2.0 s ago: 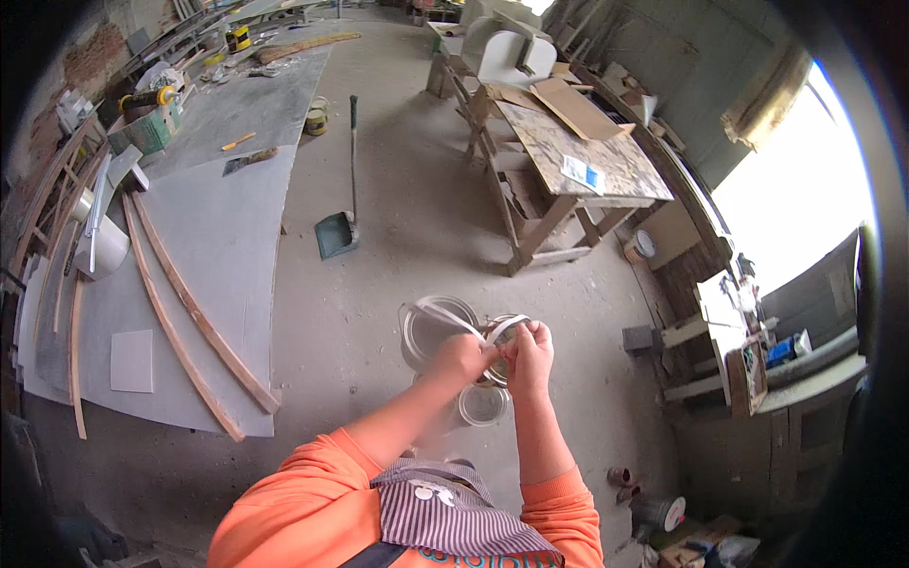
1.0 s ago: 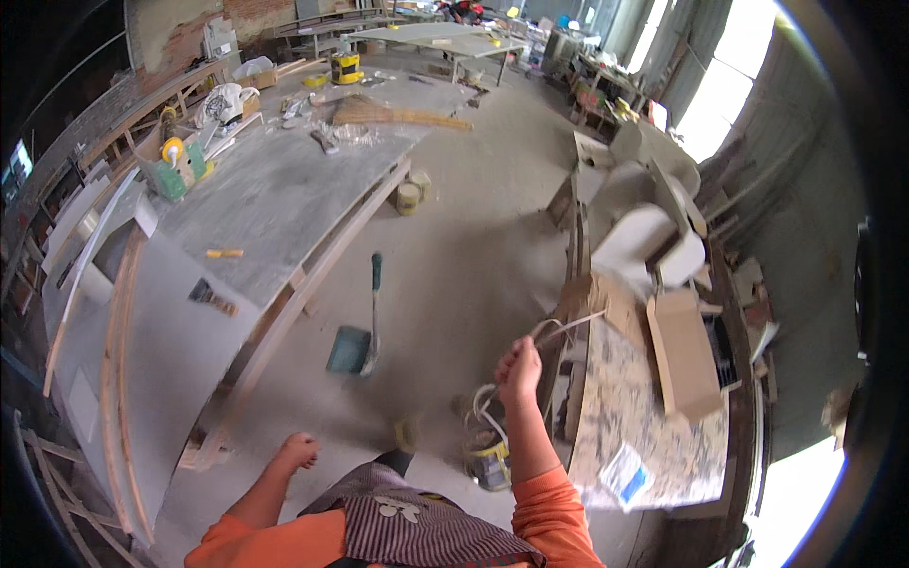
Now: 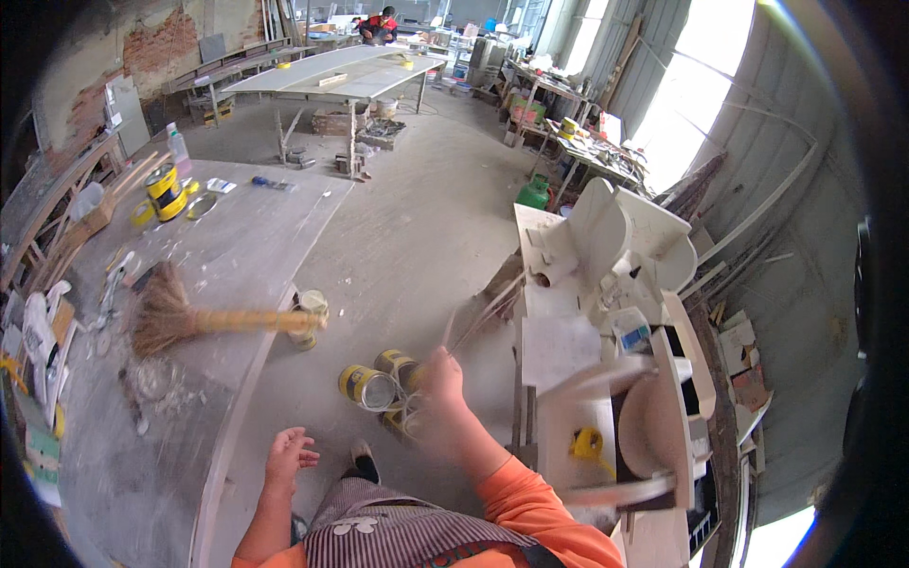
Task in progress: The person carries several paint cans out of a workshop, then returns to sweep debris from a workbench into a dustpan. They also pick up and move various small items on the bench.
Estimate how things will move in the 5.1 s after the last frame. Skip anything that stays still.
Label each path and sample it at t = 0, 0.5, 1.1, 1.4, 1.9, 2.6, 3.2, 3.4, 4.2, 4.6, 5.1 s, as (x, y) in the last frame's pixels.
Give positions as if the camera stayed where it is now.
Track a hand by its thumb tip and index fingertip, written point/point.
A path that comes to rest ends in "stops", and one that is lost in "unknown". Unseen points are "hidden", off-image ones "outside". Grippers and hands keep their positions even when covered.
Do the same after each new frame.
bunch of yellow paint cans on a strap: (386, 389) (399, 285) (405, 248) (412, 269) (412, 290) (412, 253) (429, 261) (427, 268) (425, 265) (430, 271) (448, 260)
pair of lidded yellow paint cans: (307, 315) (307, 315) (307, 315) (307, 315) (302, 327) (362, 274) (395, 236) (394, 237) (402, 249) (413, 241) (426, 256)
left hand: (300, 432)/(302, 431) (296, 327)/(315, 330) (350, 339)/(352, 348) (314, 320)/(309, 337) (298, 330)/(295, 340) (351, 280)/(351, 283) (406, 253)/(414, 254) (402, 255)/(400, 259) (417, 258)/(408, 266) (440, 232)/(433, 239) (514, 105)/(501, 99)
right hand: (443, 347)/(431, 362) (450, 235)/(444, 244) (452, 241)/(453, 248) (495, 243)/(490, 247) (482, 255)/(479, 258) (436, 258)/(432, 265) (407, 263)/(401, 261) (406, 267)/(401, 267) (413, 275)/(402, 282) (413, 274)/(411, 279) (431, 246)/(428, 249)

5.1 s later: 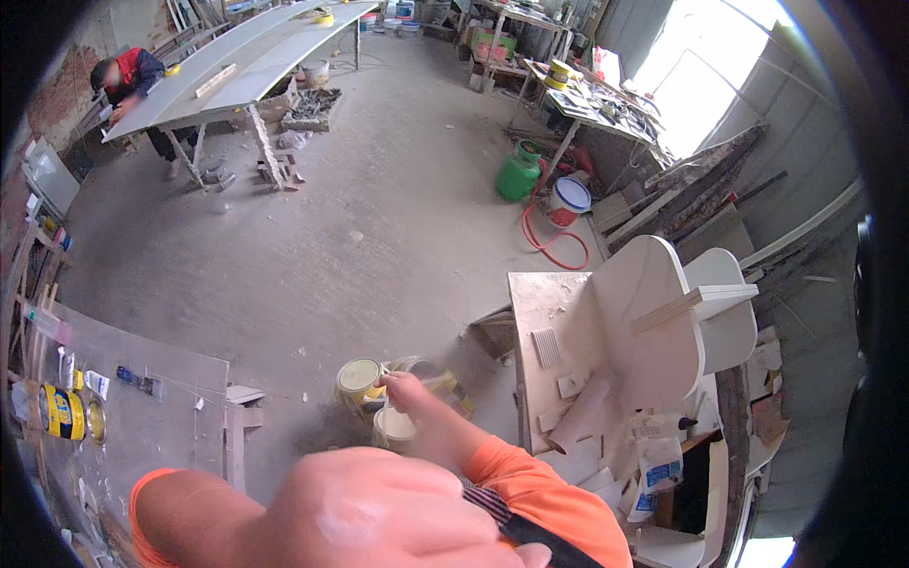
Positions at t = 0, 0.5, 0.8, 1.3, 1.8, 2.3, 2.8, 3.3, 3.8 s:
bunch of yellow paint cans on a strap: (409, 398) (432, 391) (404, 388) (387, 431) (323, 529) outside outside hidden hidden
left hand: (538, 561)/outside outside outside outside outside outside outside unknown
right hand: (381, 380)/(376, 385) (472, 433)/(472, 429) (467, 395)/(475, 402) (410, 398)/(420, 398) (329, 507)/(337, 492) outside unknown

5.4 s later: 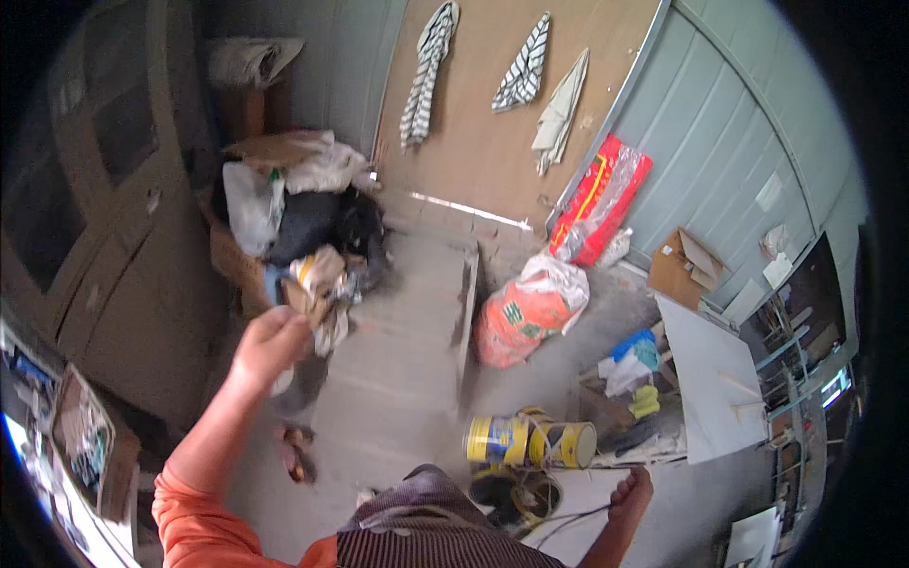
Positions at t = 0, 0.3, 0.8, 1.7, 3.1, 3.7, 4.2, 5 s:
bunch of yellow paint cans on a strap: (523, 461) (521, 389) (520, 328) (515, 416) (475, 385) (483, 296) (494, 128) (466, 78)
plywood door: (504, 106) (504, 106) (504, 106) (490, 82) (725, 198) (677, 250) stops
left hand: (302, 320)/(301, 338) (374, 158)/(373, 164) (383, 43)/(377, 59) (386, 31)/(381, 37) (621, 127)/(659, 102) (371, 199)/(367, 204) (503, 155)/(520, 154) (483, 45)/(477, 47)
right hand: (640, 465)/(639, 479) (632, 397)/(626, 406) (638, 381)/(634, 382) (605, 494)/(593, 493) (504, 467)/(493, 460) (530, 323)/(517, 326) (544, 131)/(539, 137) (645, 303)/(642, 316)

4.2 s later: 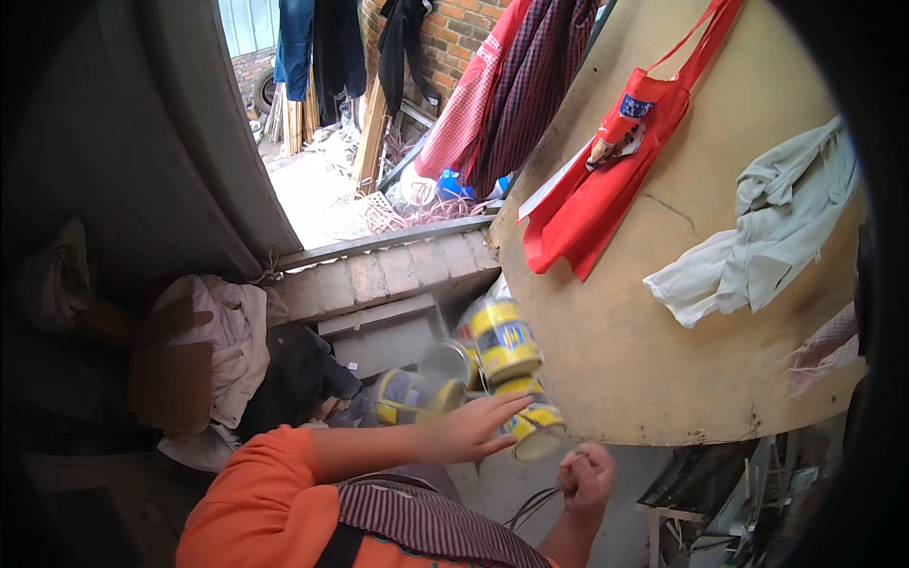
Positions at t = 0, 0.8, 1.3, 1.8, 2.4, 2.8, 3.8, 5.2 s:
bunch of yellow paint cans on a strap: (476, 376) (347, 174) (344, 64) (297, 86) (262, 139) (276, 94) (246, 129) (254, 160)
left hand: (508, 436)/(523, 399) (343, 54)/(334, 68) outside/(302, 2) (256, 23)/(257, 24) (270, 124)/(274, 129) (276, 65)/(282, 69) (261, 175)/(263, 178) (263, 167)/(263, 170)
right hand: (576, 453)/(569, 467) (648, 410)/(644, 413) (512, 247)/(508, 253) (500, 237)/(498, 246) (436, 105)/(435, 112) (278, 48)/(265, 50) (258, 91)/(265, 89) (262, 136)/(266, 136)

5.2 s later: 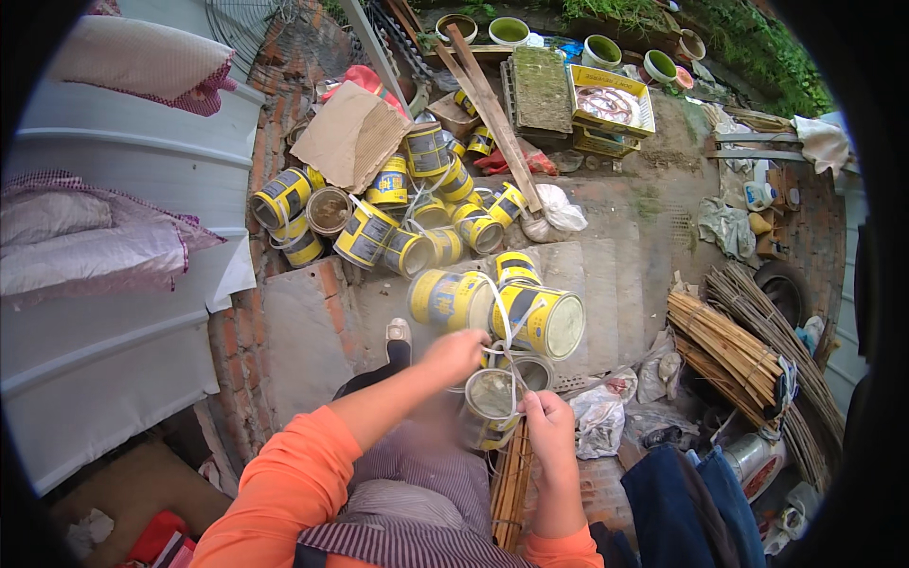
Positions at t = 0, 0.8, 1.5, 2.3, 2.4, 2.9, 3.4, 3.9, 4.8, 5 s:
bunch of yellow paint cans on a strap: (500, 334) (505, 269) (495, 268) (491, 284) (492, 283) (486, 287) (472, 281) (450, 264) (461, 276) (460, 274)
open yellow paint can: (365, 234) (370, 241) (383, 280) (441, 320) (441, 319) (435, 319) (426, 311) (412, 294) hidden hidden
yellow paint can with brown residue: (330, 210) (330, 210) (330, 210) (330, 210) (330, 210) (330, 210) (330, 210) (339, 216) (413, 290) (409, 292)
left hand: (478, 346)/(483, 337) (359, 201)/(359, 204) (387, 300)/(397, 298) (465, 355)/(461, 355) (466, 352)/(462, 351) (462, 374)/(455, 382) (354, 264)/(350, 252) (337, 244)/(338, 245) (439, 344)/(446, 348) (442, 343)/(447, 346)
right hand: (529, 395)/(523, 406) (538, 352)/(529, 353) (493, 340)/(485, 340) (469, 360)/(469, 355) (470, 360)/(468, 356) (487, 367)/(475, 376) (494, 354)/(483, 352) (431, 349)/(423, 350) (438, 364)/(438, 364) (436, 361)/(438, 362)

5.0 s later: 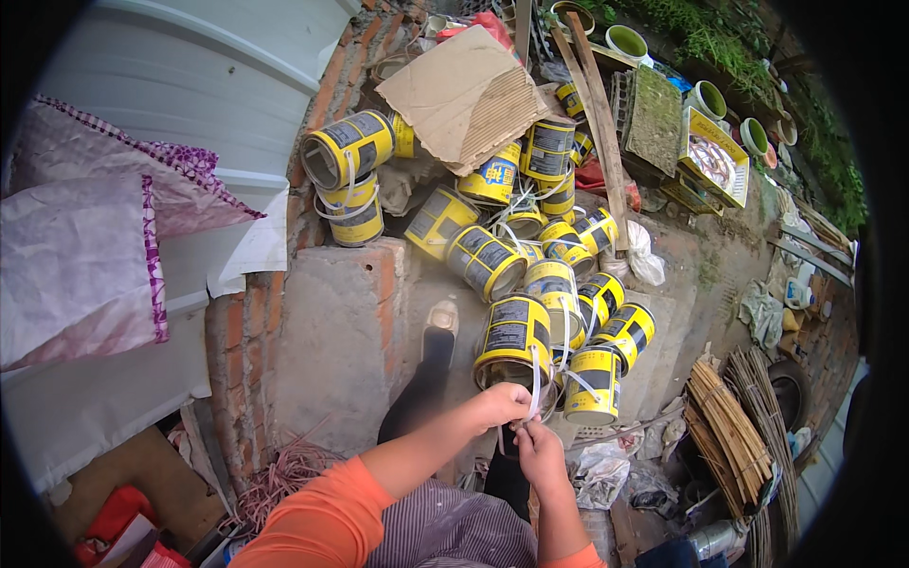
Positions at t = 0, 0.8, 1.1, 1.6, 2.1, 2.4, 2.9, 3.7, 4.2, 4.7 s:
bunch of yellow paint cans on a strap: (577, 334) (554, 324) (553, 316) (607, 321) (609, 325) (603, 330) (601, 333) (610, 348) (580, 348) (565, 328)
yellow paint can with brown residue: (516, 344) (499, 325) (497, 315) (637, 293) (626, 308) (606, 328) (607, 327) (620, 340) (615, 344) (605, 332)
pair of open yellow paint cans: (349, 176) (349, 176) (349, 174) (362, 179) (517, 408) (559, 428) (519, 429) (561, 426) (550, 417) (527, 375)
left hand: (533, 412)/(534, 414) (378, 259)/(372, 236) (344, 223)/(340, 214) (362, 225)/(343, 224) (526, 413)/(534, 414) (537, 440)/(549, 442) (540, 463)/(548, 465) (547, 499)/(532, 500) (405, 227)/(402, 221) (400, 143)/(389, 136)
right hand: (521, 433)/(520, 432) (592, 420)/(570, 431) (603, 428)/(586, 441) (616, 485)/(594, 499) (535, 457)/(520, 459) (532, 480)/(520, 486) (529, 478)/(517, 473) (555, 464)/(537, 465) (569, 453)/(566, 470) (549, 442)/(542, 460)

